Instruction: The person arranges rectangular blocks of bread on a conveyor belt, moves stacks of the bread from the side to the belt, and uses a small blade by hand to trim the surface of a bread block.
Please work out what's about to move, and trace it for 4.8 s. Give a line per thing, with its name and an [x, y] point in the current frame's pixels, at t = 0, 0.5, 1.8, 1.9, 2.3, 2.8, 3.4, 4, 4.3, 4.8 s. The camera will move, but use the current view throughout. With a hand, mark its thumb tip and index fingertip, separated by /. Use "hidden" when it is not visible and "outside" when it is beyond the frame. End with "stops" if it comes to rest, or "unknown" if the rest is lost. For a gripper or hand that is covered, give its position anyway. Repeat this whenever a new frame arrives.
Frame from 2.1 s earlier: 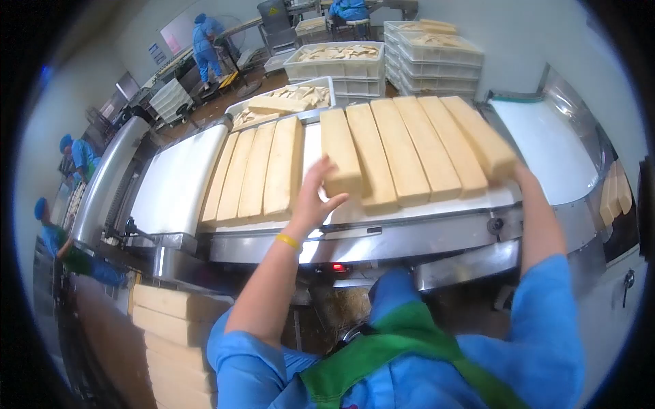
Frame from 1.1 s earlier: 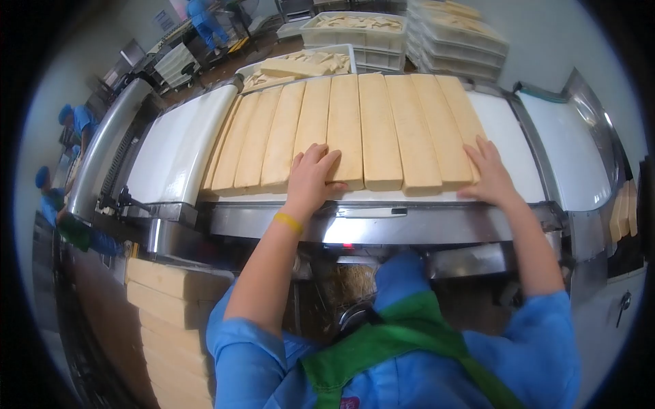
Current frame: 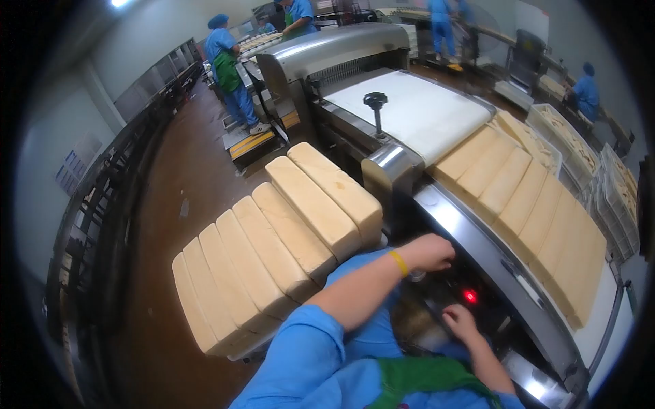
left hand: [447, 268]/[447, 260] [447, 279]/[447, 267] stops
right hand: [444, 318]/[445, 314] [430, 347]/[434, 345] [439, 296]/[442, 297] [435, 310]/[439, 311] [427, 338]/[429, 337] [432, 336]/[434, 336] [450, 283]/[447, 285] [449, 268]/[445, 270] [449, 268]/[445, 269] [450, 278]/[447, 279]

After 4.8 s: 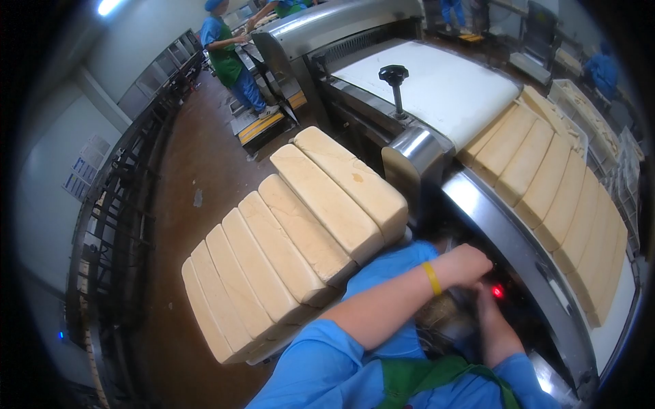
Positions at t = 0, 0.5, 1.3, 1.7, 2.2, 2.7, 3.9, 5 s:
long rectangular bread block: [325, 201] [325, 201] [325, 201] [325, 201] [337, 211] [333, 211] [610, 266] [617, 278]
long rectangular bread block: [352, 179] [352, 179] [352, 179] [352, 179] [352, 179] [352, 179] [352, 179] [339, 184]
left hand: [476, 288]/[478, 273] [475, 288]/[479, 272] [484, 285]/[489, 273] [420, 212]/[415, 201] [359, 202]/[344, 182] [340, 206]/[337, 190] [516, 366]/[524, 259] [372, 209]/[363, 192]
right hand: [478, 271]/[474, 272] [437, 353]/[440, 351] [457, 342]/[460, 334] [456, 338]/[458, 334] [458, 335]/[459, 332] [459, 335]/[460, 336] [493, 365]/[544, 280] [596, 293]/[609, 284]

